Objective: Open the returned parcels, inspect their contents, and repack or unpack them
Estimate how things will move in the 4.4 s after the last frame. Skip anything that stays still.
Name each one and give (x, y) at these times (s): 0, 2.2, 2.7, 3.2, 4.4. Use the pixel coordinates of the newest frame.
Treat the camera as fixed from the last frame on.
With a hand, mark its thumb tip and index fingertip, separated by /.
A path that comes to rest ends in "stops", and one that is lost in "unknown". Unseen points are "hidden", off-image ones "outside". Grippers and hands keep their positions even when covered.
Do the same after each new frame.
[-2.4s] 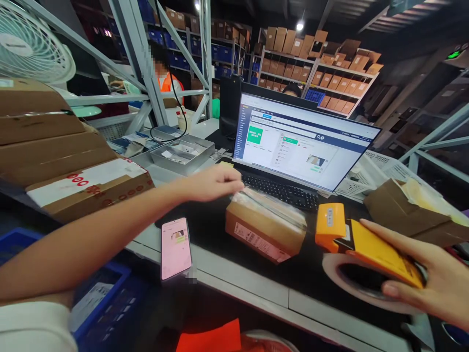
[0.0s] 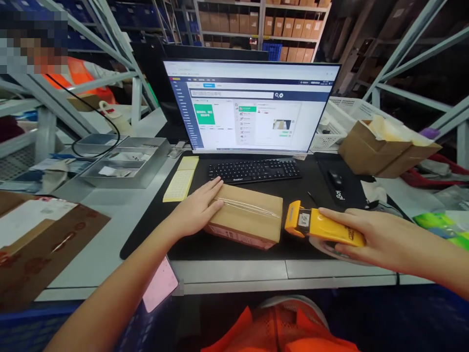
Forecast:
small cardboard parcel with shipping label: (244, 216) (249, 209) (247, 215) (245, 221) (259, 228)
yellow tape dispenser with clear tape: (326, 230) (416, 196) stops
black pen: (323, 206) (323, 206) (323, 206) (323, 206) (313, 197)
left hand: (223, 200)/(221, 181) (225, 190)/(221, 173) unknown

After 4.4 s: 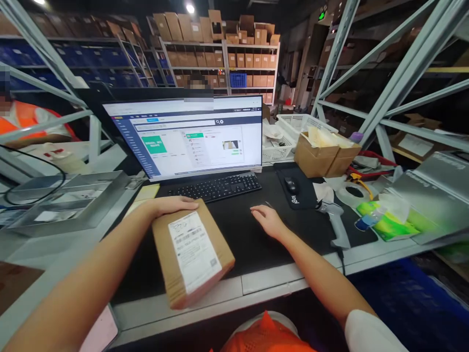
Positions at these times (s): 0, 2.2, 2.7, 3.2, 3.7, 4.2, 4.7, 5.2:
small cardboard parcel with shipping label: (192, 251) (196, 248) (200, 246) (203, 249) stops
black pen: (265, 207) (279, 217) stops
left hand: (202, 208)/(200, 207) (173, 207)/(180, 207) stops

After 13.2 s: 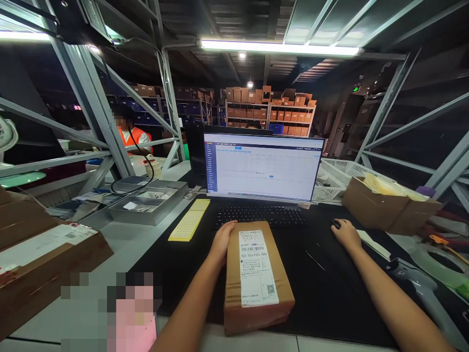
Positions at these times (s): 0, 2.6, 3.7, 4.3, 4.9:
small cardboard parcel with shipping label: (257, 275) (254, 251) (251, 257) (248, 278) (249, 281)
gray handheld barcode scanner: (419, 287) (425, 290) (335, 305) (324, 295) (324, 295)
left hand: (236, 222)/(237, 222) (247, 243)/(231, 212) (232, 221)/(234, 215) (241, 223)/(245, 225) (240, 226)/(243, 229)
right hand: (334, 225)/(334, 220) (410, 291)/(434, 300) (322, 291)/(329, 302) (335, 220)/(337, 217) (332, 224)/(332, 219)

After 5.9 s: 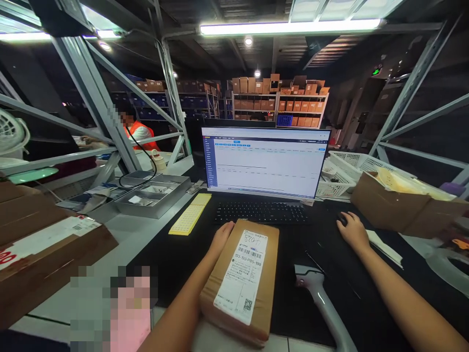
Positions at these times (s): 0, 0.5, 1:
small cardboard parcel with shipping label: (243, 280) (245, 281) (232, 272)
left hand: (235, 221)/(238, 228) (238, 225)/(247, 233) (224, 224)/(228, 216)

